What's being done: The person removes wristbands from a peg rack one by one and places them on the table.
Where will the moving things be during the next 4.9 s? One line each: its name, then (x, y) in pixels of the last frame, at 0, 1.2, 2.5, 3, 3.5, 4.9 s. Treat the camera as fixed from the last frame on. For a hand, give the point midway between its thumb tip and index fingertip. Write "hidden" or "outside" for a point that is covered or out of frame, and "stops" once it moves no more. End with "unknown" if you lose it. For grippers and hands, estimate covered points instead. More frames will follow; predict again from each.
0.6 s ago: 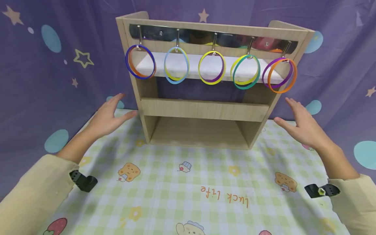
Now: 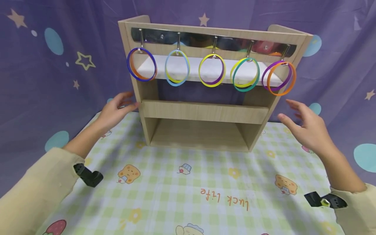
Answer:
dark blue wristband: (142, 65) (142, 65) (142, 65) (142, 65) (142, 65) (135, 60)
right hand: (279, 108) (222, 114) (171, 98) (154, 84) (148, 73) (140, 63)

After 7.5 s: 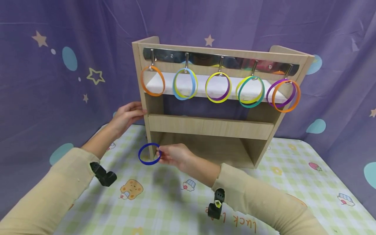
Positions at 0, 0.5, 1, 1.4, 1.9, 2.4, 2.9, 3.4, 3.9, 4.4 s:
dark blue wristband: (150, 154) (151, 169) (149, 173) (149, 173) (152, 176) (157, 176) stops
right hand: (153, 150) (155, 165) (152, 169) (151, 168) (155, 171) (160, 172) (164, 171) (168, 163) (169, 151) (171, 138)

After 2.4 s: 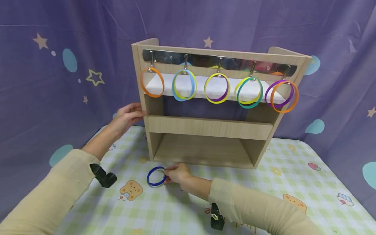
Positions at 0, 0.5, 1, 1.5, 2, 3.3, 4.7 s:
right hand: (159, 173) (164, 172) (168, 164) (169, 152) (170, 139) (159, 113) (152, 83)

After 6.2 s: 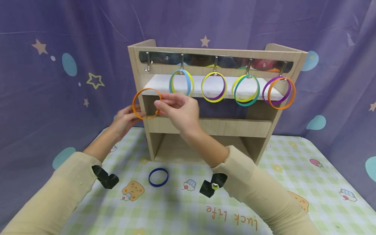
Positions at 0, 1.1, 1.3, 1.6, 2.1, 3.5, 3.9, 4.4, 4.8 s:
orange wristband: (147, 104) (170, 126) (171, 132) (173, 140) (179, 153) (185, 178) stops
right hand: (153, 99) (175, 123) (176, 128) (177, 137) (182, 150) (189, 174) (189, 174) (188, 170) (189, 159)

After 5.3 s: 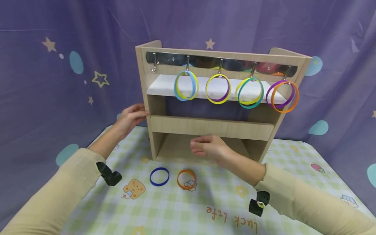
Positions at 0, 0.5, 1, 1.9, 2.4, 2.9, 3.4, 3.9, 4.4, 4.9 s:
light blue wristband: (185, 86) (185, 86) (185, 86) (183, 86) (184, 83) (183, 83) (190, 105) (198, 128) (203, 146) (208, 160)
right hand: (187, 143) (185, 125) (187, 105) (181, 98) (185, 92) (189, 89) (195, 106) (202, 127) (207, 145) (212, 159)

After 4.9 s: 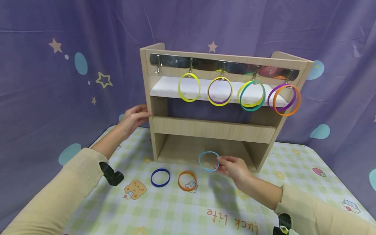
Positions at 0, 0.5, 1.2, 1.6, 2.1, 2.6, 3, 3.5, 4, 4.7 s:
light blue wristband: (209, 161) (214, 175) (209, 184) (211, 184) stops
right hand: (214, 160) (217, 174) (212, 181) (214, 181) (215, 180) (217, 178) (215, 168) (207, 154) (200, 143) (191, 120)

